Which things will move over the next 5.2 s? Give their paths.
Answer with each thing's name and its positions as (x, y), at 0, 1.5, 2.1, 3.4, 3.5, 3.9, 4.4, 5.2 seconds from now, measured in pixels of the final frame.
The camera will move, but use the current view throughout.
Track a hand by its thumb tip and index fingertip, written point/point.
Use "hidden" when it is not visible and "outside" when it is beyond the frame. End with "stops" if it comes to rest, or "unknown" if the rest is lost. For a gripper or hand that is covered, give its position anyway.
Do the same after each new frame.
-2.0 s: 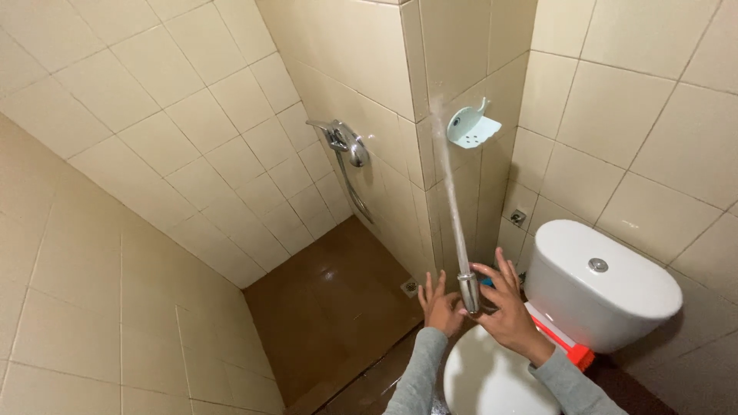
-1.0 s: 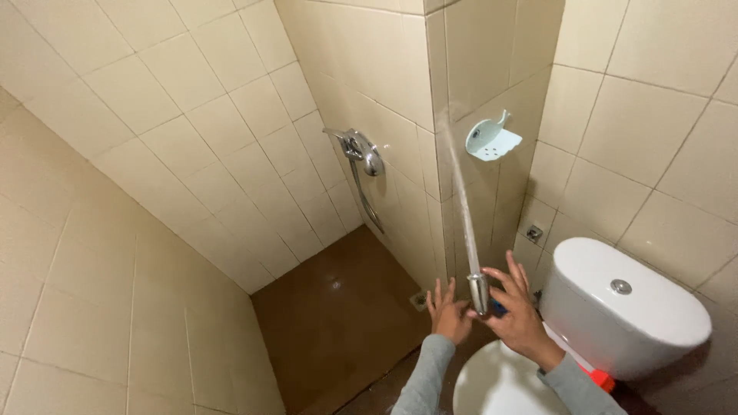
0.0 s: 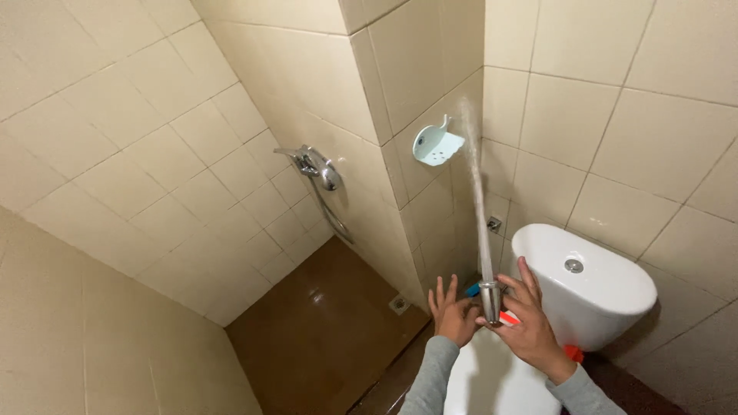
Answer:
chrome handheld bidet sprayer: (491, 311) (456, 335) (456, 356) (457, 368) (455, 368) (444, 375) (444, 385) (464, 357)
left hand: (478, 311)/(478, 305) (460, 356)/(455, 357) (466, 388)/(462, 389) (467, 404)/(463, 405) (466, 402)/(461, 404) (460, 402)/(457, 397) (453, 401)/(459, 390) (461, 363)/(462, 355)
right hand: (478, 325)/(483, 300) (446, 354)/(445, 330) (450, 375)/(447, 353) (452, 385)/(451, 366) (450, 385)/(450, 365) (441, 393)/(436, 368) (438, 402)/(427, 372) (455, 371)/(455, 345)

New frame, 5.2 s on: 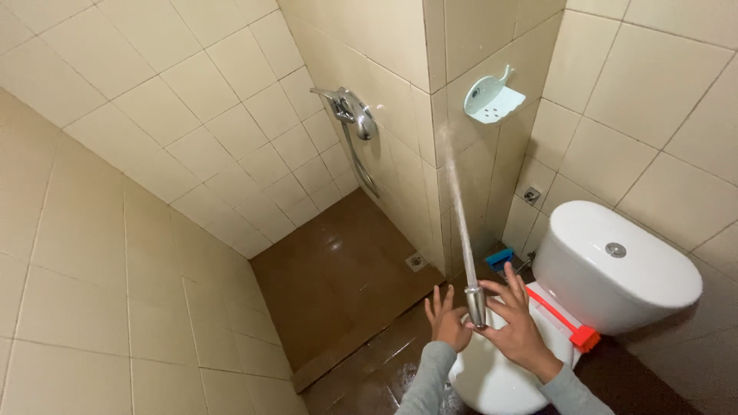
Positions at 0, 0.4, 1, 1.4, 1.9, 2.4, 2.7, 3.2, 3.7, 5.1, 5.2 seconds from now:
chrome handheld bidet sprayer: (477, 316) (481, 307) (492, 298) (493, 295) (496, 296) (495, 309) (481, 319) (467, 324) (466, 323) (458, 334) (459, 336)
left hand: (471, 321)/(473, 313) (471, 301)/(474, 296) (476, 301)/(476, 294) (484, 305)/(475, 303) (481, 322)/(474, 318) (479, 344)/(472, 341) (473, 355)/(468, 351) (476, 367)/(470, 366) (470, 365)/(465, 366) (470, 377)/(465, 374) (471, 379)/(465, 377)
right hand: (469, 328)/(472, 304) (472, 316)/(477, 289) (480, 310)/(486, 283) (481, 308)/(488, 280) (483, 310)/(490, 291) (483, 322)/(487, 304) (473, 336)/(478, 316) (461, 340)/(465, 320) (460, 339)/(464, 322) (452, 351)/(456, 333) (453, 352)/(457, 336)

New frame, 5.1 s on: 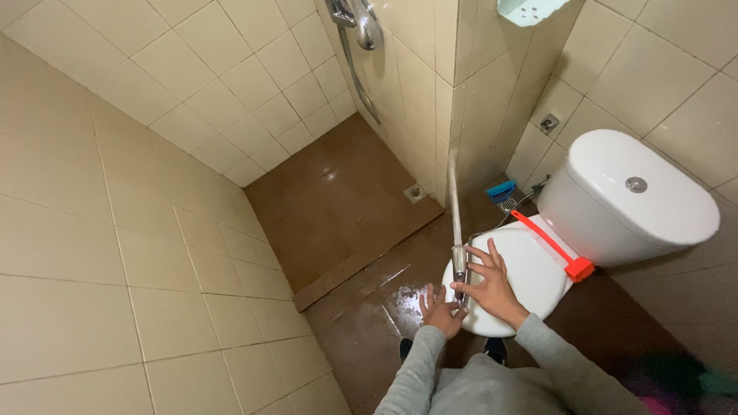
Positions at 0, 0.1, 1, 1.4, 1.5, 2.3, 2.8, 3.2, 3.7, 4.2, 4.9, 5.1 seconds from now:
chrome handheld bidet sprayer: (459, 273) (460, 274) (458, 277) (458, 278) (460, 277) (479, 256) (490, 252) (502, 248) (502, 250) (490, 258) (485, 262) (490, 257)
left hand: (467, 311)/(462, 309) (468, 313)/(462, 311) (468, 326)/(461, 326) (468, 326)/(461, 324) (469, 324)/(460, 323) (468, 268)/(472, 257) (480, 263)/(474, 257) (485, 271)/(478, 268) (485, 264)/(478, 261) (478, 255)/(478, 245) (478, 249)/(477, 244) (481, 247)/(481, 239)
right hand: (454, 290)/(458, 273) (454, 291)/(459, 275) (454, 292)/(459, 279) (455, 291)/(460, 277) (456, 291)/(461, 276) (471, 272)/(479, 245) (479, 267)/(488, 243) (488, 261)/(498, 240) (487, 265)/(497, 239) (483, 269)/(488, 243) (483, 270)/(484, 245) (484, 266)/(489, 239)

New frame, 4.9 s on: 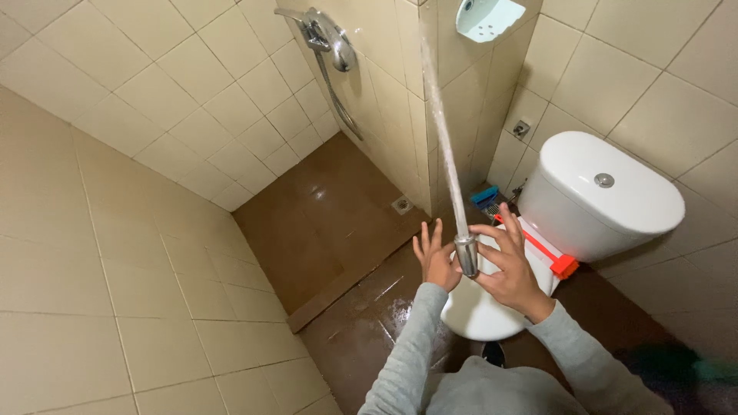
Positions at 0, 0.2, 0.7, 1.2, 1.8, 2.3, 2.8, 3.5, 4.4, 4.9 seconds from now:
chrome handheld bidet sprayer: (467, 264) (471, 259) (486, 247) (477, 249) (472, 249) (488, 236) (495, 230) (457, 222) (474, 213) (487, 213)
left hand: (462, 253)/(461, 248) (464, 250)/(464, 243) (470, 251)/(467, 245) (464, 235)/(466, 224) (462, 237)/(464, 231) (468, 235)/(466, 227) (473, 233)/(471, 227) (457, 239)/(458, 238) (461, 221)/(460, 214) (466, 221)/(461, 216)
right hand: (463, 271)/(462, 247) (464, 267)/(466, 240) (471, 259)/(480, 231) (467, 255)/(473, 230) (466, 254)/(468, 232) (471, 247)/(482, 218) (478, 243)/(491, 214) (451, 238)/(455, 209) (463, 225)/(475, 205) (470, 224)/(485, 198)

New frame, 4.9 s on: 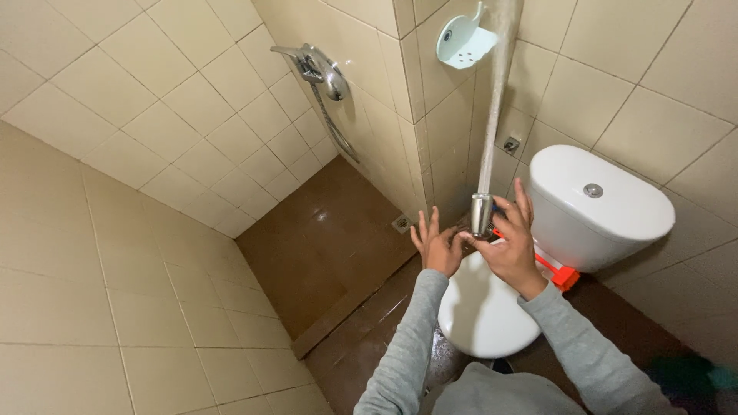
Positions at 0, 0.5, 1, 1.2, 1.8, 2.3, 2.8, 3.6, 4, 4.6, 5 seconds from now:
chrome handheld bidet sprayer: (480, 226) (480, 234) (487, 263) (486, 271) (495, 289) (523, 293) (537, 299) (514, 296) (481, 274) (453, 261) (443, 263)
left hand: (462, 235)/(457, 230) (464, 254)/(461, 250) (477, 299)/(472, 290) (483, 313)/(474, 304) (461, 311)/(456, 302) (481, 312)/(476, 306) (491, 317)/(485, 311) (459, 304)/(454, 300) (442, 288)/(437, 285) (423, 285)/(418, 283) (411, 287)/(407, 285)
right hand: (462, 237)/(475, 211) (464, 249)/(473, 225) (475, 273)/(485, 257) (474, 283)/(487, 265) (476, 298)/(490, 289) (503, 298)/(520, 291) (523, 302)/(538, 296) (497, 293)/(511, 292) (465, 273)/(481, 271) (437, 261)/(458, 251) (429, 262)/(439, 259)

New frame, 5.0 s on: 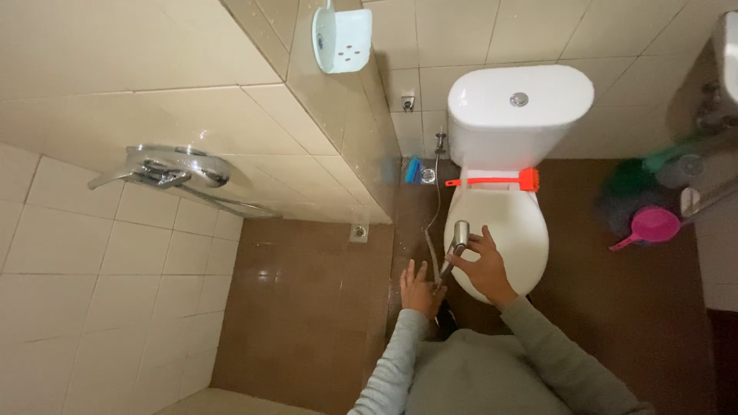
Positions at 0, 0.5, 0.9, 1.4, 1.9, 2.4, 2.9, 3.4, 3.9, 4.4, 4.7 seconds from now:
chrome handheld bidet sprayer: (457, 247) (451, 243) (481, 235) (529, 241) (541, 244) (515, 241) (486, 240) (448, 255) (428, 266) (422, 249) (414, 246)
left hand: (444, 288)/(436, 287) (444, 279)/(437, 277) (463, 272)/(454, 270) (498, 274)/(488, 273) (502, 280)/(491, 277) (481, 279)/(474, 276) (463, 277)/(458, 275) (450, 276)/(446, 271) (430, 268)/(430, 254) (420, 259)/(416, 246) (410, 256)/(410, 242)
right hand: (451, 261)/(455, 249) (445, 259)/(452, 240) (472, 250)/(482, 237) (522, 250)/(538, 237) (533, 254)/(541, 247) (506, 253)/(514, 246) (477, 254)/(485, 242) (444, 273)/(446, 248) (424, 283)/(420, 254) (414, 269)/(413, 239) (407, 267)/(404, 236)

